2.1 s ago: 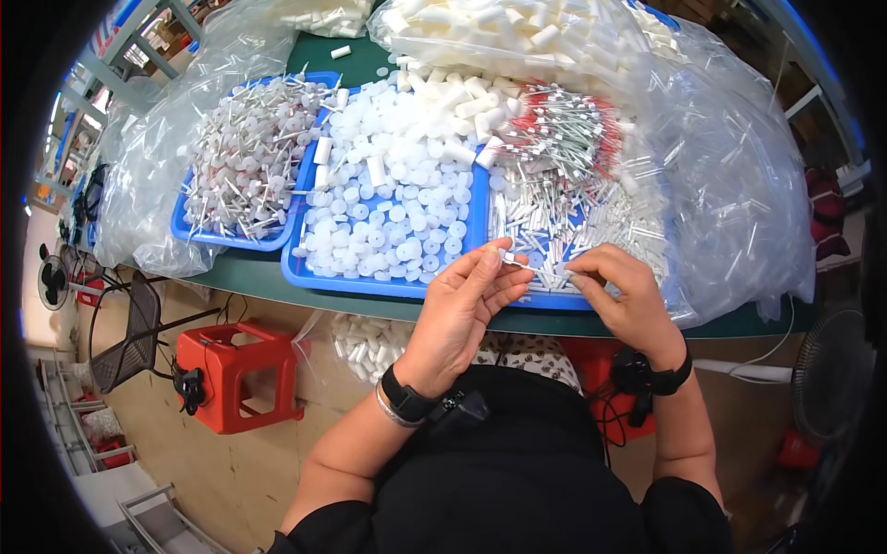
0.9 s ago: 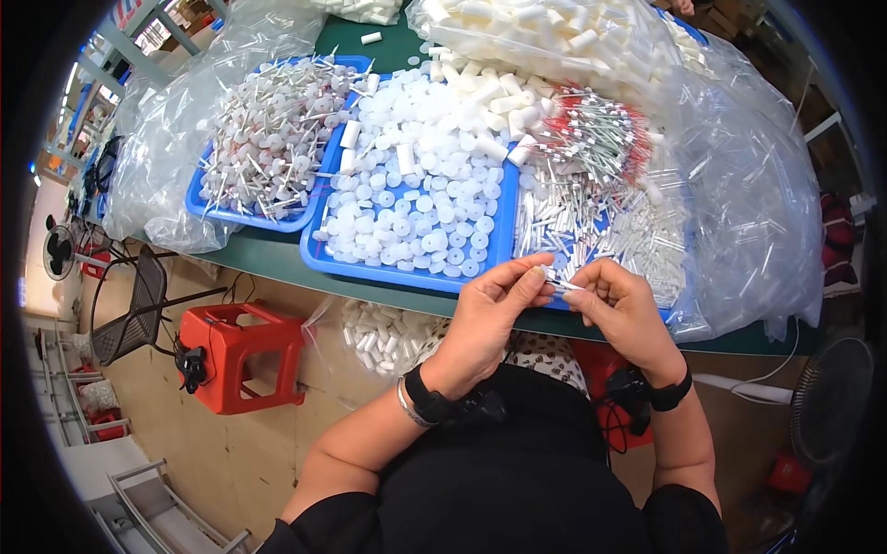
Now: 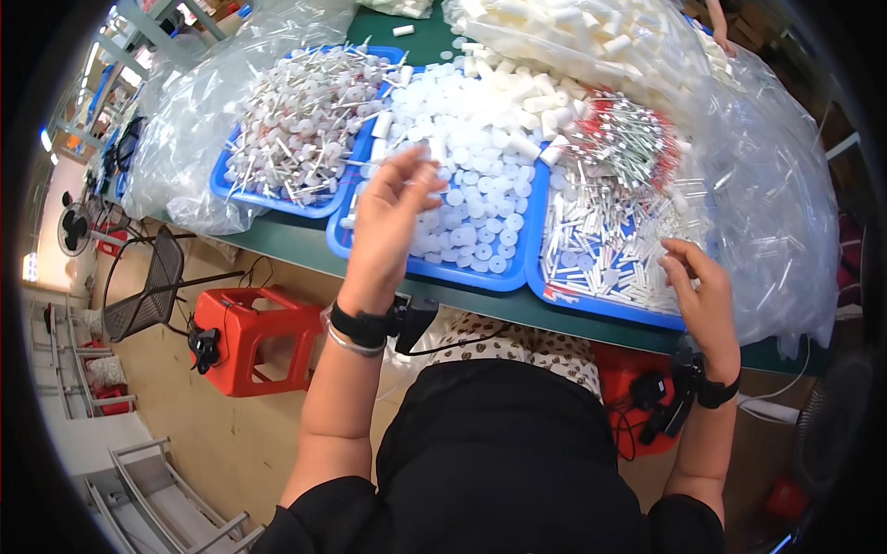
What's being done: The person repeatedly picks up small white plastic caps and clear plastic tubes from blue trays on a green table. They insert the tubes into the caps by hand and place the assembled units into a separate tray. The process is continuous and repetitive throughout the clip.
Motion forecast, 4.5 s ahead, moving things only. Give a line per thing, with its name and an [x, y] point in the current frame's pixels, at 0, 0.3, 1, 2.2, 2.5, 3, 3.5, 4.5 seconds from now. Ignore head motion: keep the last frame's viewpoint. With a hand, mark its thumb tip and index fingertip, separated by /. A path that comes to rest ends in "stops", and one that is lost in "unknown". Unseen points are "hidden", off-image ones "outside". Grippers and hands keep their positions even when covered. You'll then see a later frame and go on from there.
round white plastic cap: hidden hidden hidden [578, 278] [585, 281] [586, 279] [550, 254] [557, 258]
thin white stem with red wire: hidden hidden hidden [648, 262] [637, 286] [598, 283] [562, 266] [575, 267]
left hand: [430, 171]/[425, 151] [494, 246]/[501, 220] [482, 245]/[483, 226] [561, 263]/[582, 266] [571, 270]/[585, 266] [574, 277]/[591, 272] [537, 252]/[553, 250] [550, 253]/[562, 247]
right hand: [667, 262]/[667, 246] [666, 251]/[660, 240] [635, 256]/[630, 255] [642, 267]/[638, 260] [623, 289]/[625, 279] [601, 300]/[596, 294] [641, 263]/[636, 254] [612, 292]/[612, 281]

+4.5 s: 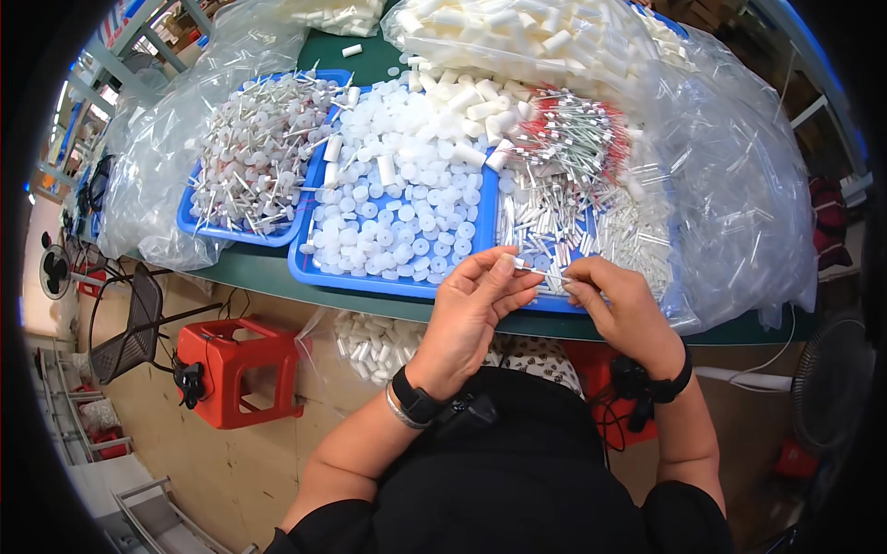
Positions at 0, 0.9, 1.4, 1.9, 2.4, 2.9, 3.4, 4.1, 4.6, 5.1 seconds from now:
left hand: [503, 258]/[517, 250] [324, 160]/[349, 149] [434, 247]/[430, 214] [431, 242]/[433, 225] [435, 241]/[434, 226] [433, 246]/[433, 228] [449, 237]/[448, 220] [506, 244]/[529, 246] [512, 246]/[528, 237] [519, 255]/[531, 246]
right hand: [572, 289]/[572, 278] [576, 273]/[570, 238] [619, 225]/[620, 209] [574, 236]/[572, 221] [544, 241]/[552, 221] [595, 259]/[591, 240] [583, 262]/[589, 263] [578, 281]/[578, 267] stops

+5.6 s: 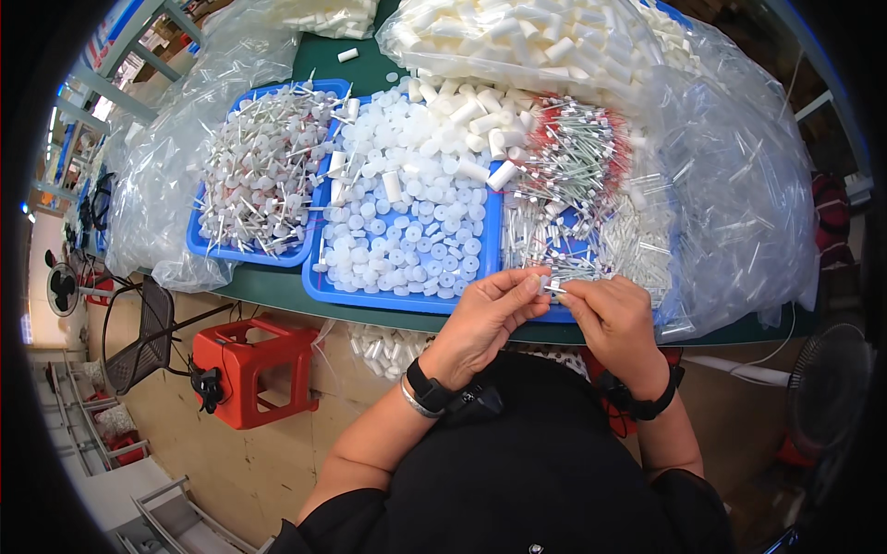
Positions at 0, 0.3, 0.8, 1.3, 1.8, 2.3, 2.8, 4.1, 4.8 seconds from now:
round white plastic cap: [543, 283] [544, 279] [524, 258] [509, 257] [520, 258] [518, 260] [544, 279] hidden hidden
thin white stem with red wire: [560, 287] [556, 282] [544, 273] [531, 269] [542, 268] [539, 268] [555, 286] hidden hidden
left hand: [530, 281]/[543, 273] [532, 278]/[549, 271] [512, 259]/[532, 251] [499, 253]/[516, 247] [509, 255]/[525, 246] [508, 260]/[521, 251] [536, 283]/[548, 268] [454, 254]/[448, 242] [500, 261]/[518, 256]
right hand: [568, 298]/[573, 293] [561, 291]/[565, 285] [589, 273]/[588, 268] [606, 300]/[608, 299] [582, 288]/[577, 280] [576, 286]/[577, 277] [561, 284]/[551, 282] [570, 266]/[575, 259] [566, 290]/[573, 286]

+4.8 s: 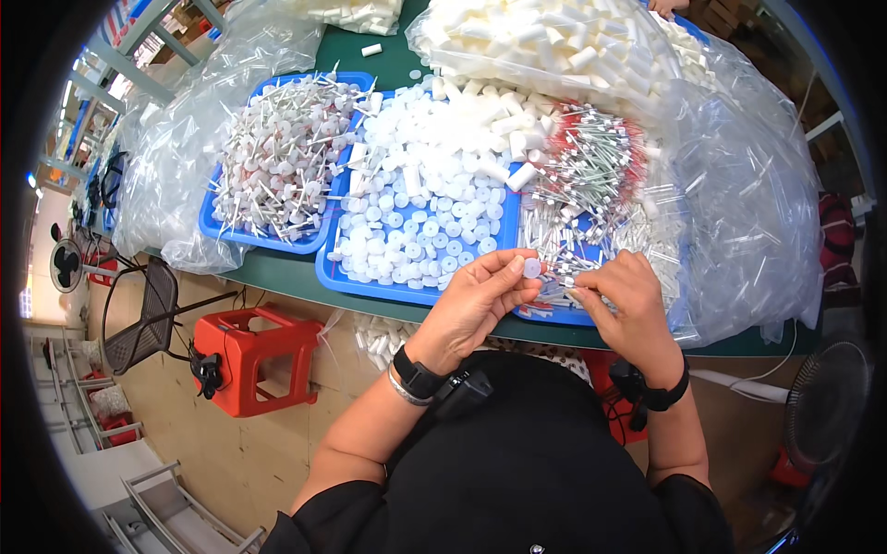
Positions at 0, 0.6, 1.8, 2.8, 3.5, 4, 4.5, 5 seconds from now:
thin white stem with red wire: [570, 283] [565, 283] [544, 267] [554, 277] hidden hidden hidden hidden
left hand: [516, 260]/[533, 256] [534, 277]/[546, 269] [511, 253]/[523, 250] [524, 264]/[533, 258] [360, 169]/[377, 153] [465, 269]/[468, 247] [472, 266]/[475, 252] [514, 256]/[534, 257]
right hand: [579, 292]/[586, 288] [572, 291]/[580, 289] [613, 288]/[614, 293] [595, 292]/[599, 285] [598, 271]/[590, 260] [594, 279]/[592, 268] [588, 281]/[593, 280] [581, 298]/[584, 294]

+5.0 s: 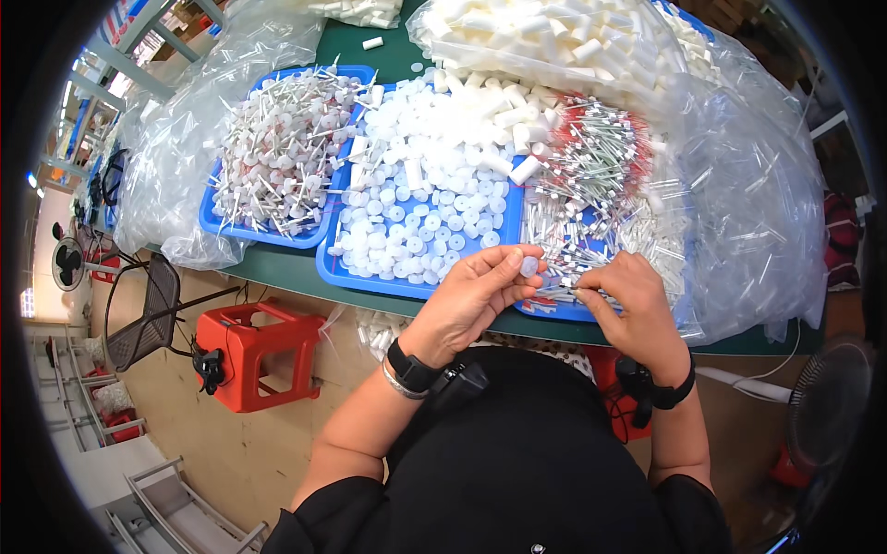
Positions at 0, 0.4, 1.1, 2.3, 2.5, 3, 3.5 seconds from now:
round white plastic cap: [528, 266] [530, 265] [536, 269] [553, 280] [553, 275] [528, 253] [535, 262]
thin white stem with red wire: [570, 287] [571, 287] [577, 279] [566, 281] [564, 278] [546, 266] [555, 274]
left hand: [517, 251]/[537, 251] [520, 260]/[535, 254] [526, 266]/[537, 256] [543, 275]/[558, 273] [544, 272]/[564, 275] [517, 246]/[538, 249] [525, 256]/[544, 255]
right hand: [586, 294]/[589, 290] [586, 293]/[591, 293] [590, 288]/[595, 286] [583, 295]/[575, 280] [581, 296]/[574, 278] [608, 289]/[603, 282] [616, 287]/[611, 281]

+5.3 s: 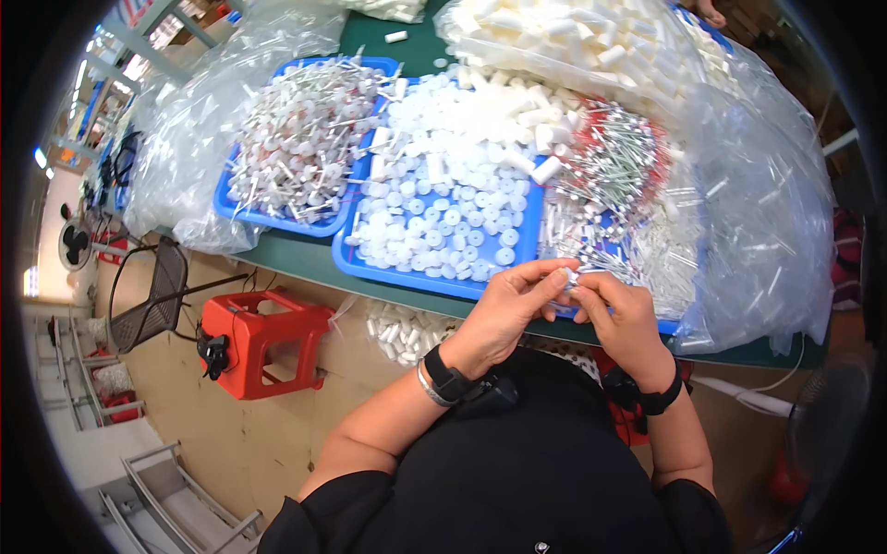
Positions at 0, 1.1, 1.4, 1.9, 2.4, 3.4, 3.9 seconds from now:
round white plastic cap: hidden hidden hidden [551, 265] [567, 276] [572, 277] [576, 282]
thin white stem with red wire: hidden hidden hidden [602, 271] [638, 268] [626, 281] [610, 283]
left hand: [560, 274]/[574, 267] [488, 251]/[489, 236] [490, 238]/[486, 223] [540, 252]/[559, 252] [556, 262]/[576, 264] [559, 268]/[577, 265] [570, 277]/[581, 270]
right hand: [578, 297]/[577, 285] [605, 271]/[610, 268] [621, 266]/[623, 260] [612, 273]/[613, 265] [612, 278]/[612, 260] [601, 285]/[598, 275] [585, 293]/[589, 275]

